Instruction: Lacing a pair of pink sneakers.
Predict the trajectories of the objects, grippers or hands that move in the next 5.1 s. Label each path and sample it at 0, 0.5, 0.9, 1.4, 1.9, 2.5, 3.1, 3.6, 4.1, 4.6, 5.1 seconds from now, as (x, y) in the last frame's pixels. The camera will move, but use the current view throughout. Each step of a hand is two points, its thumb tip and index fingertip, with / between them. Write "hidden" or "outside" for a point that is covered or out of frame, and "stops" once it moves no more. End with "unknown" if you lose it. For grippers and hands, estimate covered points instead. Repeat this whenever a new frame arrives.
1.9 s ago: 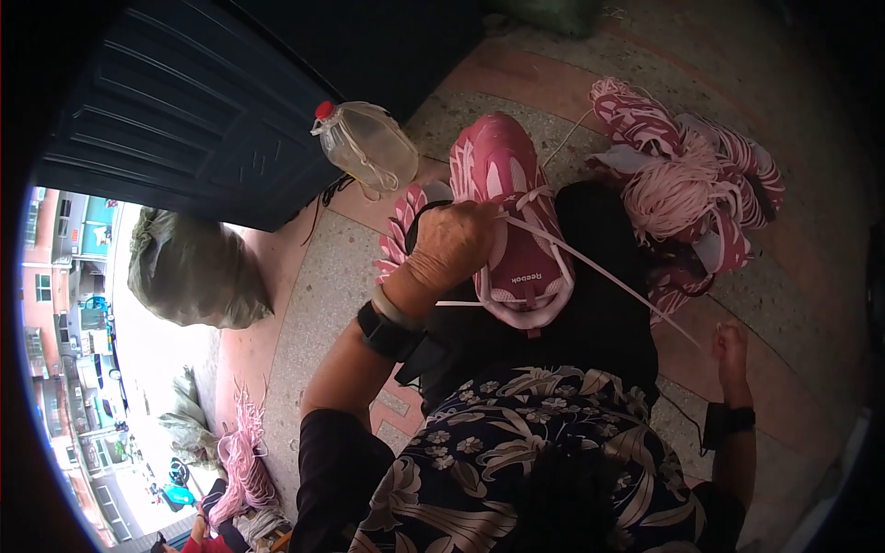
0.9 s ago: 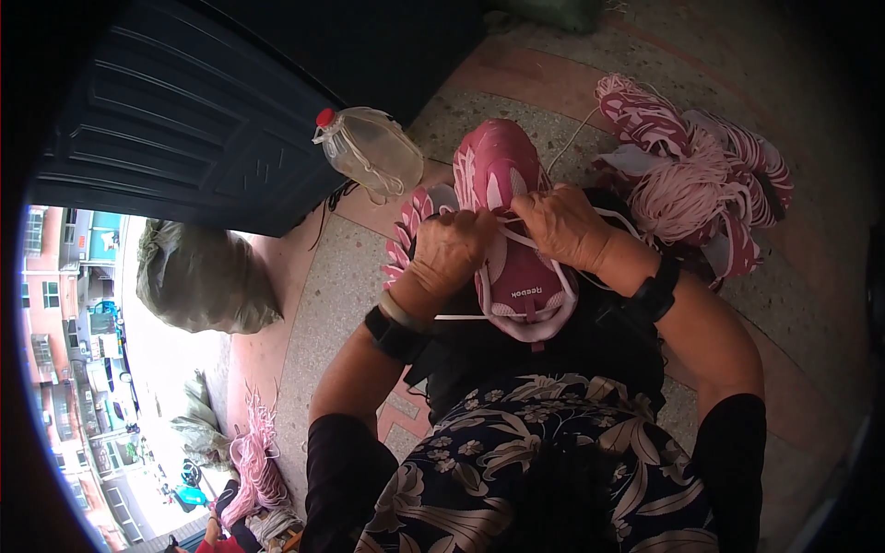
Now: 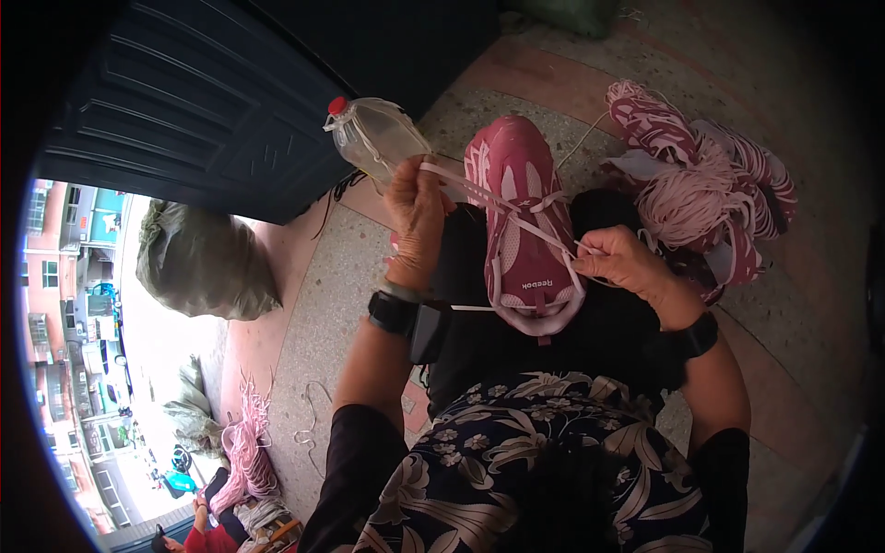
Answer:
pink Reebok sneaker upper: (526, 228) (526, 227) (529, 227) (529, 228) (524, 225) (529, 225) (531, 226) (534, 227) (534, 227) (542, 216) (547, 213)
light pink shoelace: (520, 214) (524, 215) (526, 221) (526, 221) (540, 223) (545, 224) (557, 224) (555, 221) (551, 220) (574, 214) (553, 206)
left hand: (428, 164)/(438, 158) (445, 179)/(455, 177) (506, 221)/(505, 206) (507, 234)/(499, 213) (537, 218)/(486, 150) (543, 225)/(495, 149) (534, 220)/(510, 151) (547, 209)/(518, 158) (535, 204)/(518, 159) (549, 198)/(544, 193) (541, 316)/(535, 312)
right hand: (572, 262)/(589, 269) (600, 319)/(625, 314) (673, 426)/(684, 431) (684, 445)/(692, 442) (556, 237)/(571, 212) (563, 230)/(559, 202) (574, 218)/(566, 209) (573, 226)/(563, 197) (574, 209)/(567, 196) (565, 194)/(556, 187) (586, 221)/(587, 197)

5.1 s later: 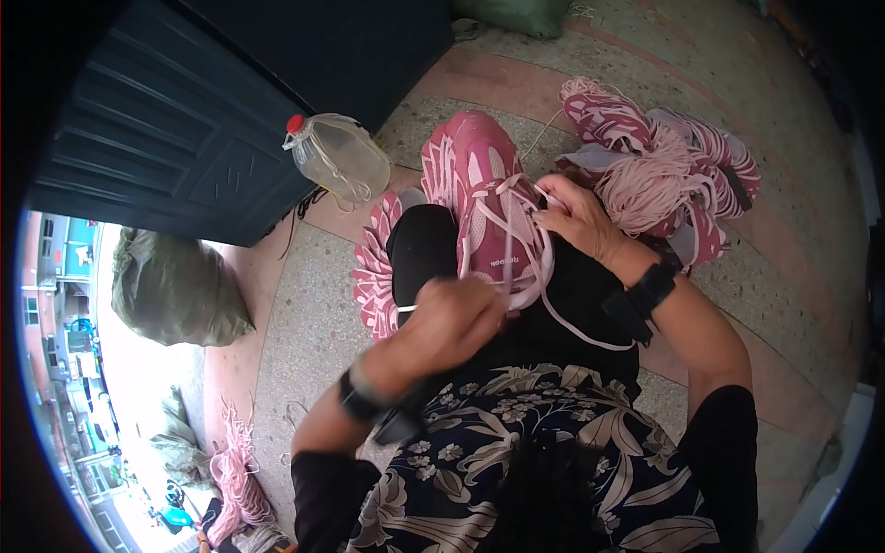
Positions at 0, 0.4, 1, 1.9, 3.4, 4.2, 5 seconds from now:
light pink shoelace: (503, 205) (486, 199) (492, 200) (481, 208) (487, 202) (543, 284) (535, 273)
left hand: (499, 312)/(493, 308) (294, 437)/(304, 428) (337, 420)/(350, 411) (215, 477)/(218, 481) (484, 221)/(473, 213) (587, 328)/(601, 305) (541, 330)/(538, 329)
right hand: (538, 216)/(538, 193) (502, 176)/(505, 171) (496, 188)/(502, 178) (511, 160)/(505, 165) (499, 218)/(484, 212) (771, 67)/(769, 75) (662, 147)/(662, 145)

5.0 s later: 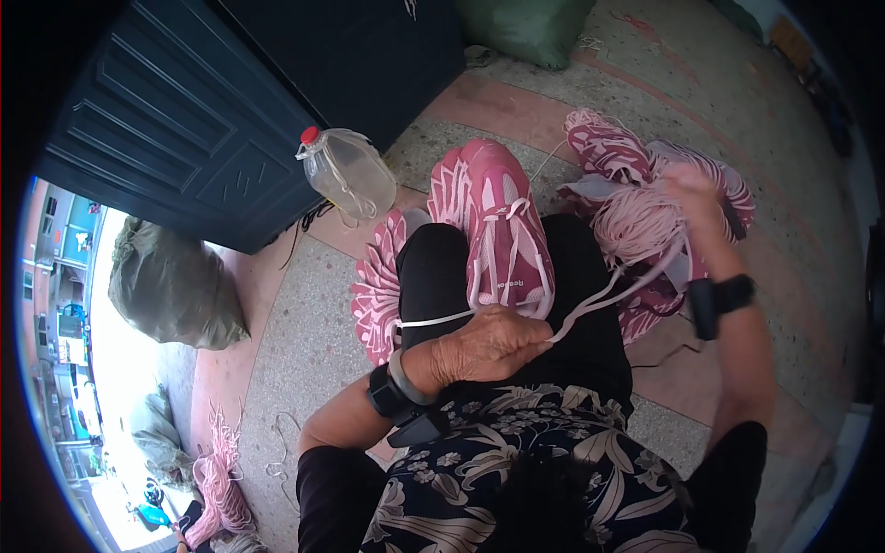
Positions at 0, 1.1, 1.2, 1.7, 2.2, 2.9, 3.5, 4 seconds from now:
pink Reebok sneaker upper: (505, 231) (511, 233) (510, 232) (517, 238) (520, 242) (519, 234) stops
light pink shoelace: (539, 293) (526, 275) (526, 274) (536, 269) (540, 275) (536, 266) (532, 246) (515, 237)
left hand: (544, 346)/(541, 345) (574, 354)/(566, 347) (572, 354)/(566, 346) (568, 353)/(564, 347) (579, 402)/(587, 401) (573, 380)/(584, 377) (550, 357)/(567, 344) (342, 271)/(341, 274)
right hand: (665, 179)/(665, 177) (513, 232)/(518, 232) (511, 228)/(516, 228) (508, 206)/(509, 203) (521, 198)/(537, 185) (569, 281)/(570, 246) (548, 307)/(549, 301) (680, 286)/(687, 291)

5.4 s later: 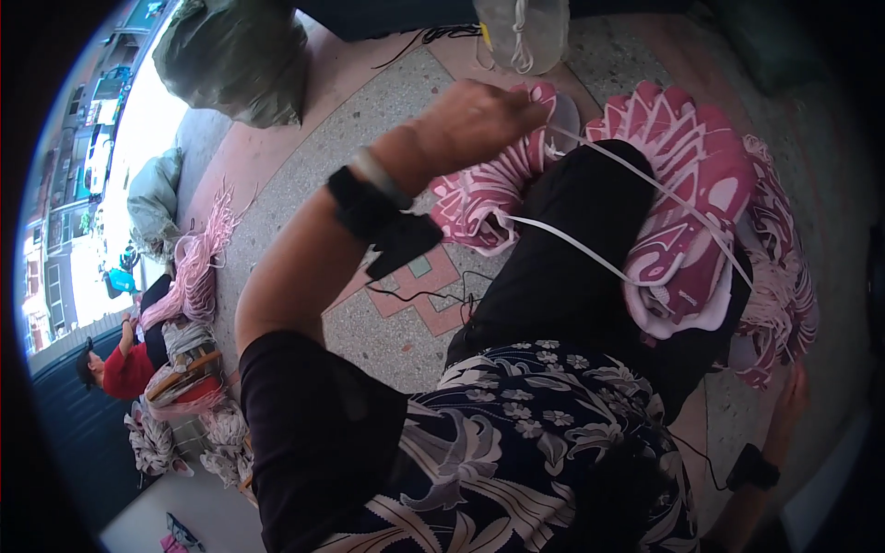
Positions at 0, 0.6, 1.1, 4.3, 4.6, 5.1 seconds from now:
pink Reebok sneaker upper: (696, 238) (603, 195) (700, 218) (700, 218) (697, 212) (690, 214)
light pink shoelace: (705, 225) (613, 194) (667, 216) (681, 213) (673, 205) (666, 198)
left hand: (514, 118)/(533, 114) (254, 14)/(263, 4) (434, 126)/(426, 126) (674, 223)/(672, 241) (658, 188)/(656, 208) (662, 192)/(658, 205)

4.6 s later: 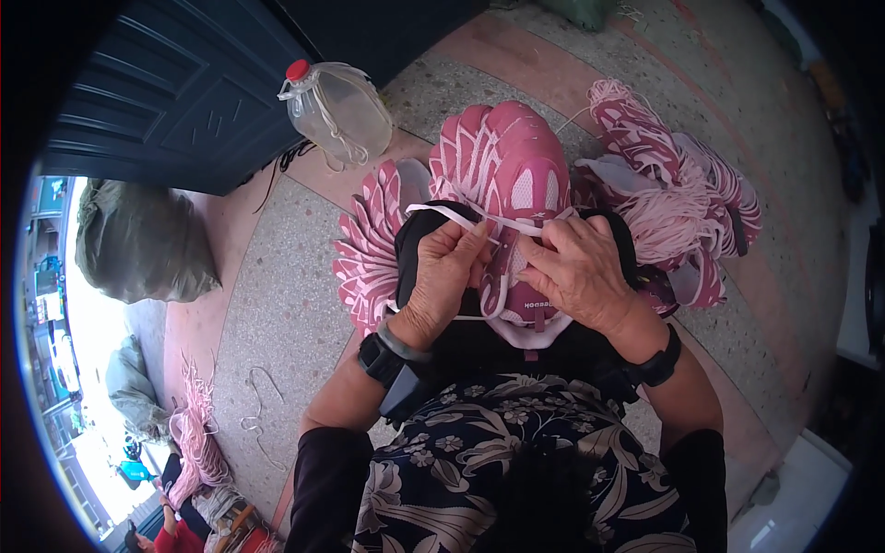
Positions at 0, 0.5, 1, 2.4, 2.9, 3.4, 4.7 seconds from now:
left hand: (484, 226)/(492, 243) (496, 221)/(500, 233) (512, 228)/(494, 231) (495, 260)/(500, 243) (491, 240)/(500, 218) (504, 252)/(503, 233) (499, 241)/(501, 219)
right hand: (530, 272)/(529, 241) (537, 255)/(531, 224) (537, 255)/(532, 227) (518, 261)/(511, 247) (518, 238)/(522, 243) (704, 364)/(707, 365) (671, 375)/(671, 373)

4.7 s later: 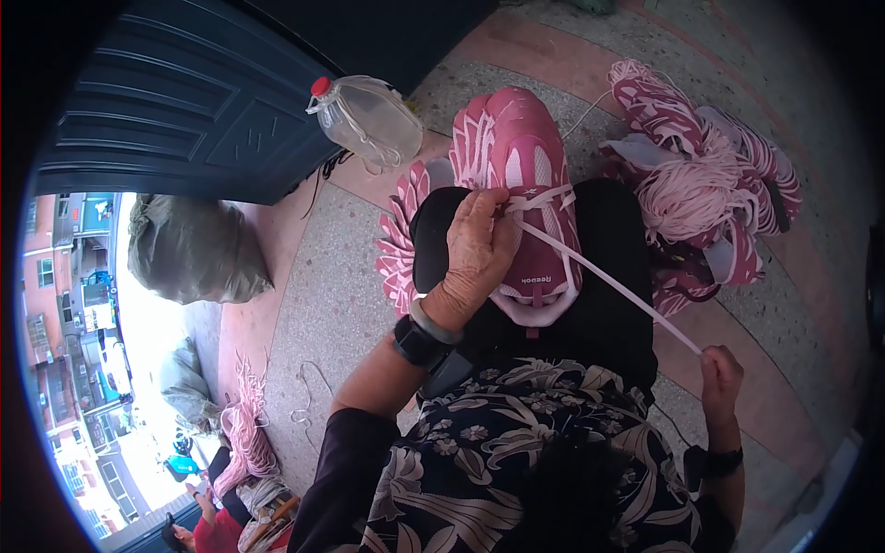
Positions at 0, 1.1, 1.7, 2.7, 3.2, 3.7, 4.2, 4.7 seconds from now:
light pink shoelace: (532, 218) (525, 201) (538, 212) (505, 229) (536, 211) (547, 205) (541, 202) (535, 210)
left hand: (505, 219)/(504, 197) (473, 219)/(473, 211) (507, 222)/(512, 209) (500, 234)/(483, 242) (510, 219)/(502, 217) (537, 220)/(531, 217) (538, 218)/(529, 214) (324, 264)/(317, 264)
right hand: (702, 356)/(702, 354) (572, 205)/(575, 200) (542, 271)/(564, 224) (517, 220)/(518, 215) (593, 266)/(591, 239) (560, 241)/(564, 189) (563, 238)/(551, 196) (578, 236)/(599, 194)

